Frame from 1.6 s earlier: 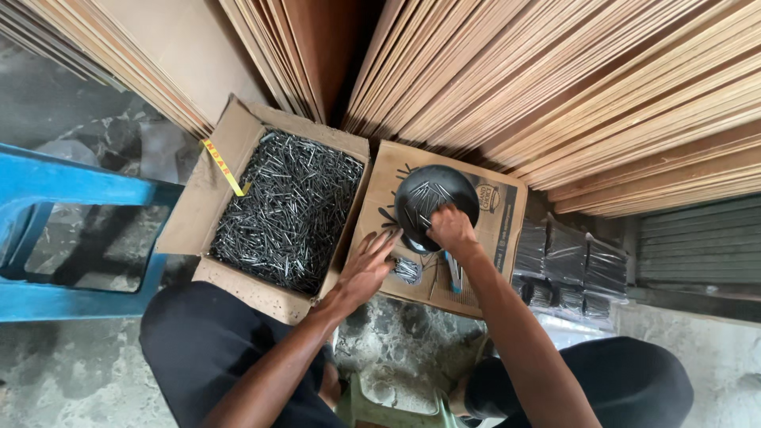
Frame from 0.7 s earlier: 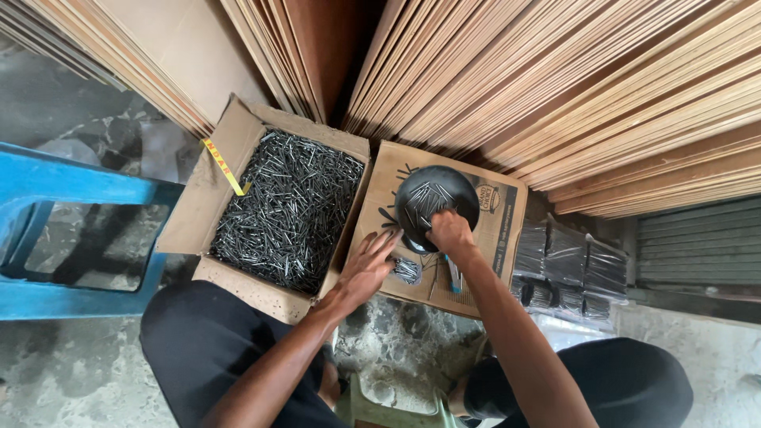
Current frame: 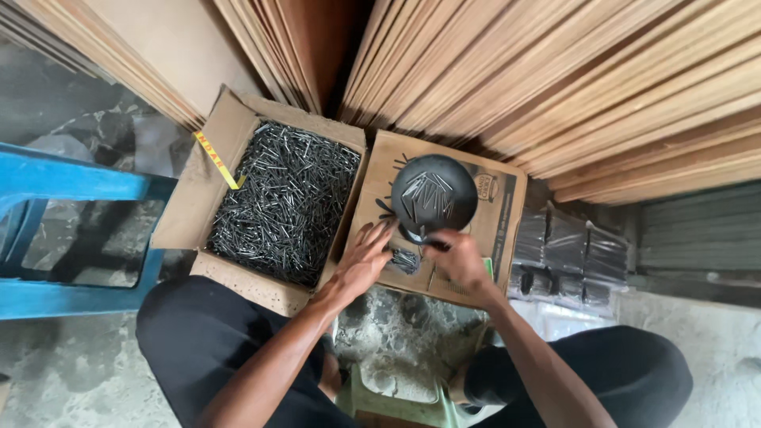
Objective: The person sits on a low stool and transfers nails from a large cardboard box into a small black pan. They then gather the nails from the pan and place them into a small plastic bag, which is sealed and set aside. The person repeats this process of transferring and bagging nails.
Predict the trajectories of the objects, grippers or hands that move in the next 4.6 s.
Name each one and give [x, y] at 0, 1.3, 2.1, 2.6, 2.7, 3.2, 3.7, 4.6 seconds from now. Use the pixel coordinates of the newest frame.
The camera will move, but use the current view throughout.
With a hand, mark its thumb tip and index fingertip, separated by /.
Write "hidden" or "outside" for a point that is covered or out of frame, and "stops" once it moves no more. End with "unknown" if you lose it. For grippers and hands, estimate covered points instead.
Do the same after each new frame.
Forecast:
right hand: [420, 261]/[422, 245] [403, 260]/[411, 258] [438, 222]/[442, 218] [436, 208]/[449, 206] [434, 208]/[447, 207] [439, 203]/[447, 204] [407, 249]/[405, 240] [434, 225]/[440, 226]

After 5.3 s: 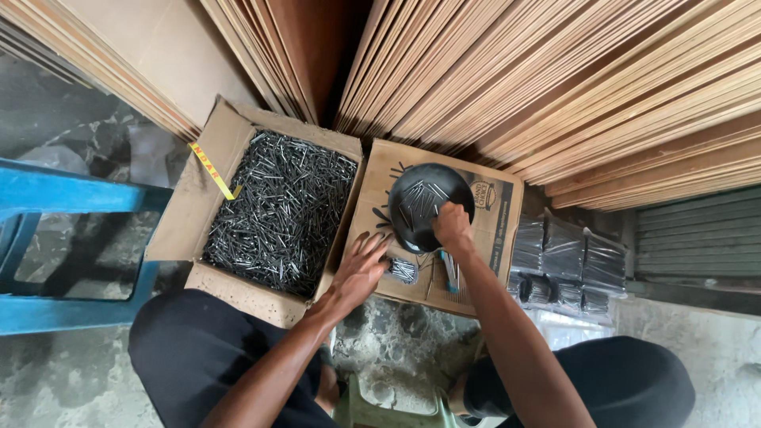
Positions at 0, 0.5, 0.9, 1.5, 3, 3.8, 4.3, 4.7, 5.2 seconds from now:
right hand: [434, 221]/[442, 220] [423, 252]/[422, 252] [405, 271]/[414, 276] [399, 278]/[401, 271] [415, 217]/[435, 198] [413, 222]/[428, 219] [419, 224]/[431, 221] [419, 235]/[421, 229] [403, 279]/[409, 270]

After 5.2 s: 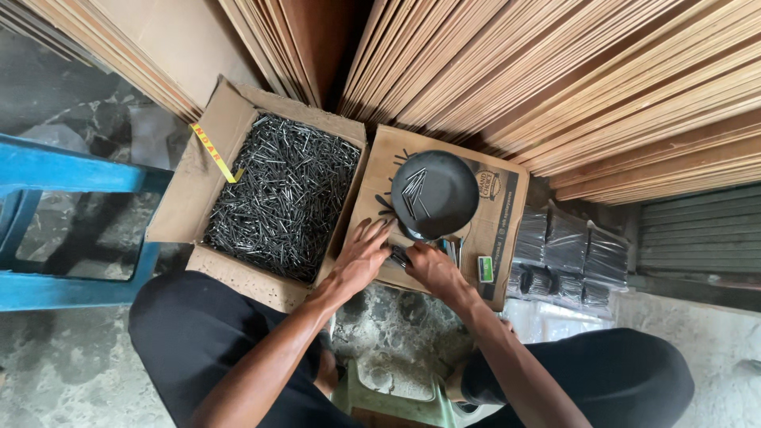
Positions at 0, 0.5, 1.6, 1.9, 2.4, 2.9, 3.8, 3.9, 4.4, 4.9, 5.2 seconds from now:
small bunch of steel nails: [415, 191] [415, 191] [414, 193] [415, 192] [416, 189] [413, 183] [413, 183] [413, 183] [418, 180] [425, 197] [431, 200]
right hand: [403, 267]/[410, 258] [409, 266]/[410, 259] [414, 217]/[429, 207] [410, 218]/[424, 212] [427, 215]/[430, 215] [418, 260]/[419, 245] [407, 265]/[411, 262] [409, 247]/[414, 246] [411, 190]/[424, 190] [428, 205]/[437, 208] [435, 207]/[437, 208]

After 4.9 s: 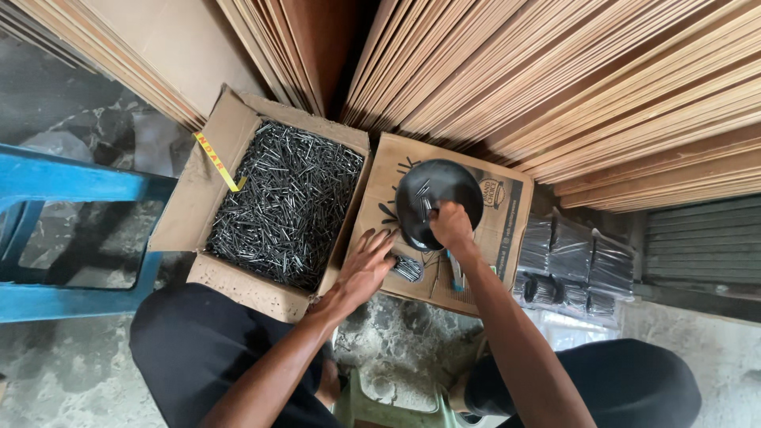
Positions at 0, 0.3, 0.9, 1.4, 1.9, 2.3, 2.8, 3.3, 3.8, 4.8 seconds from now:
small bunch of steel nails: [427, 204] [433, 209] [419, 198] [419, 198] [419, 198] [419, 198] [427, 194] [422, 193] [426, 210] [413, 259]
right hand: [430, 213]/[439, 216] [438, 216]/[440, 216] [409, 272]/[410, 266] [409, 274]/[412, 269] [403, 274]/[412, 265] [413, 248]/[419, 245] [427, 202]/[435, 208] [415, 201]/[431, 201] [426, 222]/[437, 218] [412, 264]/[418, 258]

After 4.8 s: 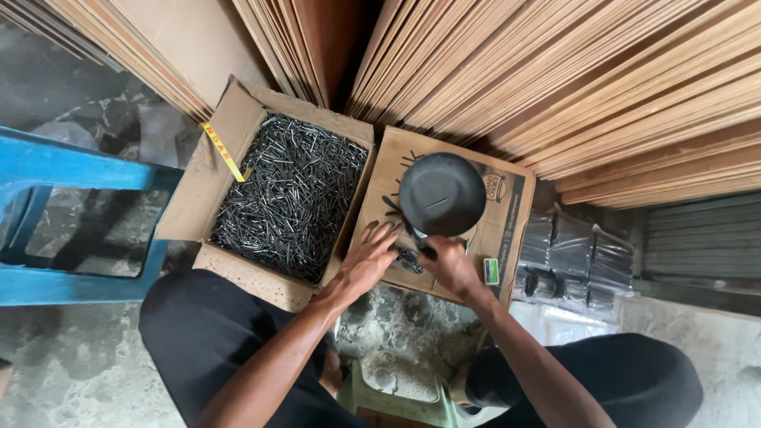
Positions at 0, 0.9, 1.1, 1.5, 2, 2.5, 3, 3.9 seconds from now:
right hand: [416, 256]/[422, 250] [413, 270]/[420, 266] [413, 269]/[420, 266] [407, 262]/[413, 258] [428, 226]/[440, 216] [414, 261]/[418, 252] [419, 268]/[410, 256] [421, 264]/[423, 271]

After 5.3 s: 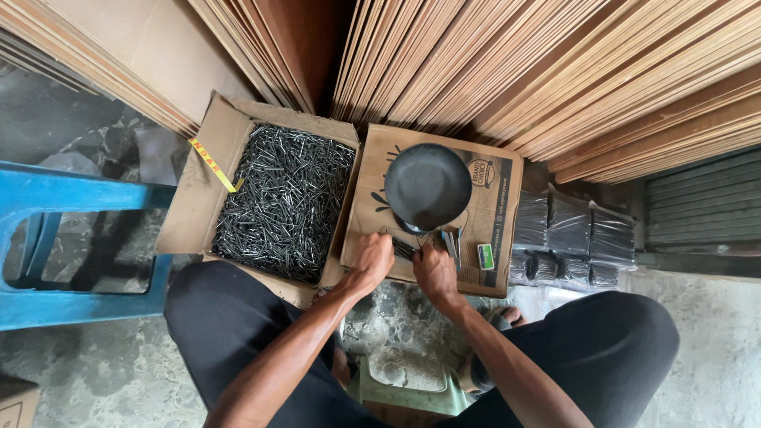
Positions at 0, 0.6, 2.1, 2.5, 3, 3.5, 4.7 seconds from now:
left hand: [391, 261]/[388, 263] [381, 271]/[380, 271] [396, 247]/[390, 238] [394, 256]/[390, 261] [407, 245]/[397, 243] [409, 247]/[403, 242] [405, 250]/[412, 247]
right hand: [414, 253]/[420, 260] [417, 251]/[423, 264] [412, 258]/[417, 262] [421, 251]/[425, 257] [424, 255]/[426, 258] [430, 259]/[425, 248] [413, 260]/[418, 254]

